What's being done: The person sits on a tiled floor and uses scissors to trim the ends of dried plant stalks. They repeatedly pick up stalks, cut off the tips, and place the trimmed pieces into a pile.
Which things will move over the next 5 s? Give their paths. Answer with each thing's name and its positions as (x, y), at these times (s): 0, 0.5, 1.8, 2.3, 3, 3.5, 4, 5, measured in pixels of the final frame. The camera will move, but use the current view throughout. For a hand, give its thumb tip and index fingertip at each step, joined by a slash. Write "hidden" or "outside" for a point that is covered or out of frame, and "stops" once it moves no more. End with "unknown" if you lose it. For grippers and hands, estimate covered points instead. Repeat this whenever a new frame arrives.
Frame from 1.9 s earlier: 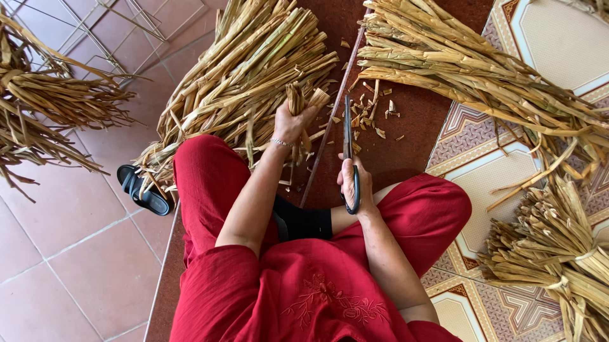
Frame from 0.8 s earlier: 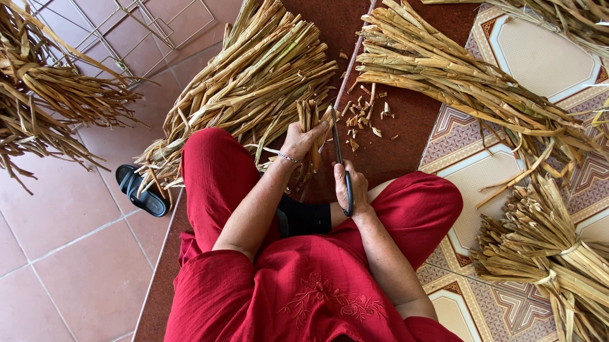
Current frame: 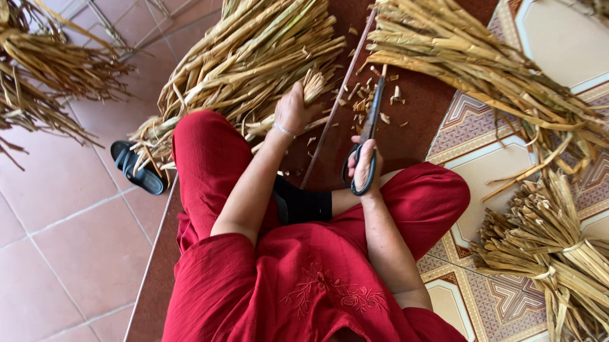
black-handled scissors: (367, 138) (368, 140) (346, 144) (377, 130) (379, 129) (381, 129) (384, 126) (369, 117)
handful of dried stalks: (297, 106) (286, 147) (313, 121) (314, 145) (313, 153) (317, 153) (322, 147) (256, 16)
left hand: (316, 107)/(301, 97) (314, 132)/(317, 129) (328, 111)/(329, 111) (350, 145)/(344, 127) (320, 118)/(312, 96) (321, 113)/(324, 114) (356, 170)/(349, 123) outside
right hand: (373, 142)/(353, 140) (377, 145)/(353, 141) (343, 145)/(338, 148) (342, 153)/(369, 123) (352, 137)/(367, 122) (352, 137)/(367, 121) (353, 134)/(371, 118) (366, 139)/(383, 116)

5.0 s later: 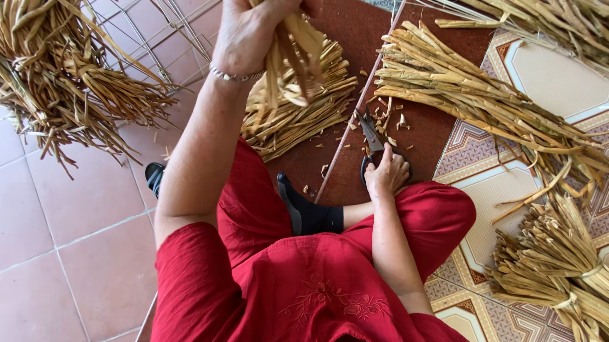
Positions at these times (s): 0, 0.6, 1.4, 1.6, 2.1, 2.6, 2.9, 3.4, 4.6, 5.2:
handful of dried stalks: (285, 43) (340, 37) (325, 29) (327, 17) (358, 46) (329, 41) (318, 35) (308, 83) (275, 149) (268, 144)
left hand: outside/(303, 5) outside outside outside outside outside outside outside/(286, 8) (324, 148)/(325, 128) (311, 120)/(311, 133)
right hand: (371, 166)/(387, 145) (379, 127)/(383, 122) (345, 175)/(342, 166) (349, 162)/(353, 150) (330, 130)/(389, 83) (325, 162)/(339, 161) (341, 169)/(370, 118) (319, 148)/(321, 130) (371, 103)/(369, 88) (378, 168)/(387, 154)

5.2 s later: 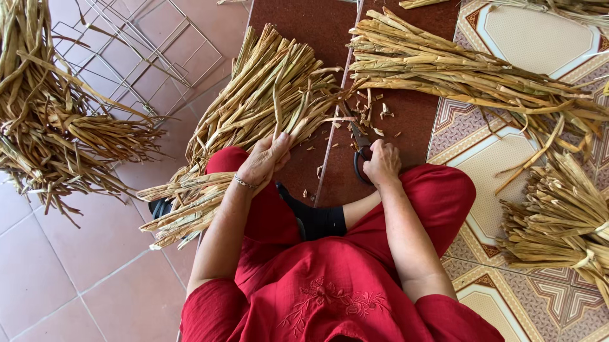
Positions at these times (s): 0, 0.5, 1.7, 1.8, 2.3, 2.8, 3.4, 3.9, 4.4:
black-handled scissors: (362, 143) (368, 158) (365, 161) (369, 161) (360, 164) (362, 162) (373, 156) (351, 167) (362, 154)
handful of dried stalks: (245, 169) (237, 171) (247, 177) (247, 177) (245, 182) (246, 184) (246, 178) (246, 172) (243, 171)
left hand: (284, 135)/(289, 148) (266, 137)/(270, 149) (291, 151)/(294, 163) (291, 152)/(297, 163) (303, 165)/(304, 166) (306, 171)/(306, 166) (300, 162)/(301, 163) (282, 138)/(287, 151) (274, 136)/(278, 150)
right hand: (369, 163)/(376, 147) (363, 161)/(372, 152) (364, 168)/(354, 163) (368, 170)/(358, 160) (354, 174)/(361, 154) (370, 171)/(355, 153) (374, 165)/(363, 152) (346, 182)/(352, 151) (355, 167)/(357, 153)

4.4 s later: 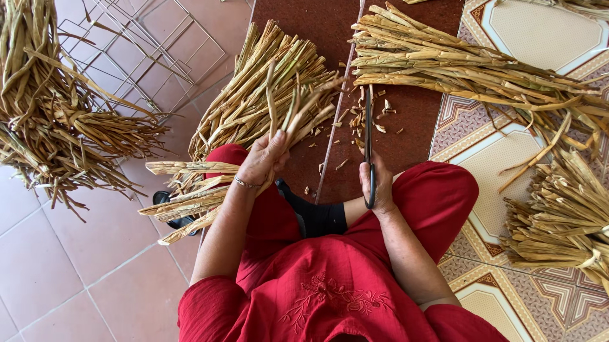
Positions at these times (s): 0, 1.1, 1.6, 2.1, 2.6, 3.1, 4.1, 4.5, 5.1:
black-handled scissors: (368, 152) (347, 163) (350, 139) (368, 142) (362, 142) stops
handful of dried stalks: (249, 167) (251, 168) (257, 166) (260, 166) (262, 168) (257, 167) (286, 184) (337, 173) (500, 100)
left hand: (281, 132)/(284, 146) (264, 129)/(278, 140) (272, 140)/(284, 154) (271, 138)/(284, 153) (276, 145)/(285, 161) (268, 141)/(279, 151) (335, 190)/(337, 145) (271, 184)/(285, 160) (384, 82)/(395, 64)
right hand: (361, 165)/(363, 151) (353, 165)/(335, 162) (364, 144)/(339, 129) (378, 151)/(355, 135) (376, 152)/(350, 132) (352, 148)/(359, 147) (360, 149)/(347, 145) (435, 150)/(420, 152) outside

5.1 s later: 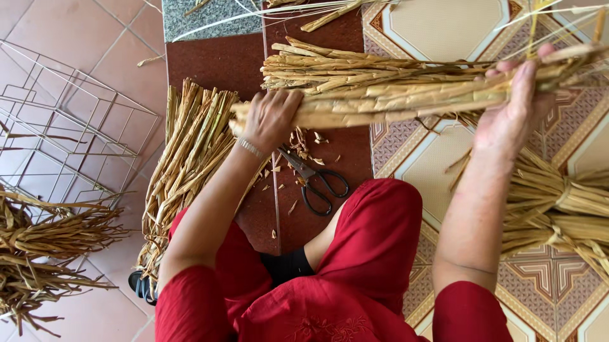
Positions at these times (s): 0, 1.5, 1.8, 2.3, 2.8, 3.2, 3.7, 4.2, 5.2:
handful of dried stalks: (400, 100) (378, 84) hidden hidden hidden hidden hidden hidden hidden
large loose bundle of dried stalks: (381, 76) (381, 76) (367, 76) (366, 81) (372, 91) (388, 102) (380, 112) stops
single flat dried stalk: hidden hidden hidden hidden hidden hidden hidden (338, 160) (325, 186)
left hand: (298, 110)/(300, 93) (300, 118)/(308, 68) (208, 122)/(206, 119) (217, 158)/(211, 156) (223, 164)/(221, 156) (223, 158)/(216, 150) (278, 124)/(278, 109) (276, 154)/(274, 150) (275, 170)/(277, 152)
right hand: (536, 62)/(544, 45) (354, 121)/(353, 50) (361, 110)/(359, 54) (362, 105)/(369, 71) (363, 113)/(369, 82) (369, 123)/(379, 78) (351, 130)/(357, 115) (330, 170)/(331, 146) (327, 188)/(321, 189)

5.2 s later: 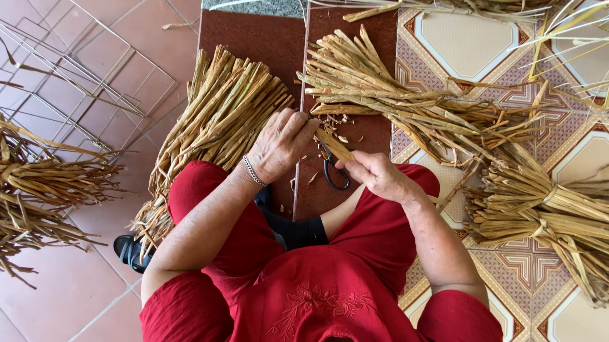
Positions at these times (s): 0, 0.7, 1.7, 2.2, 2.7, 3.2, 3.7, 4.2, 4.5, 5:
single flat dried stalk: (350, 160) (354, 156) (345, 158) (335, 134) (283, 127) (268, 140) (330, 134) (327, 133) (340, 144) (328, 148)
left hand: (306, 138)/(313, 120) (316, 146)/(320, 128) (335, 168)/(333, 150) (300, 124)/(300, 102) (225, 53)/(244, 58) (205, 39)/(212, 50) (298, 131)/(297, 86) (300, 132)/(309, 117) (325, 156)/(326, 155) (312, 147)/(315, 135)
right hand: (350, 164)/(343, 164) (349, 160)/(349, 167) (346, 156)/(343, 150) (339, 142)/(339, 131) (287, 131)/(288, 153) (264, 134)/(262, 157) (336, 144)/(330, 142) (348, 144)/(348, 135) (357, 132)/(357, 136) (337, 157)/(339, 158)

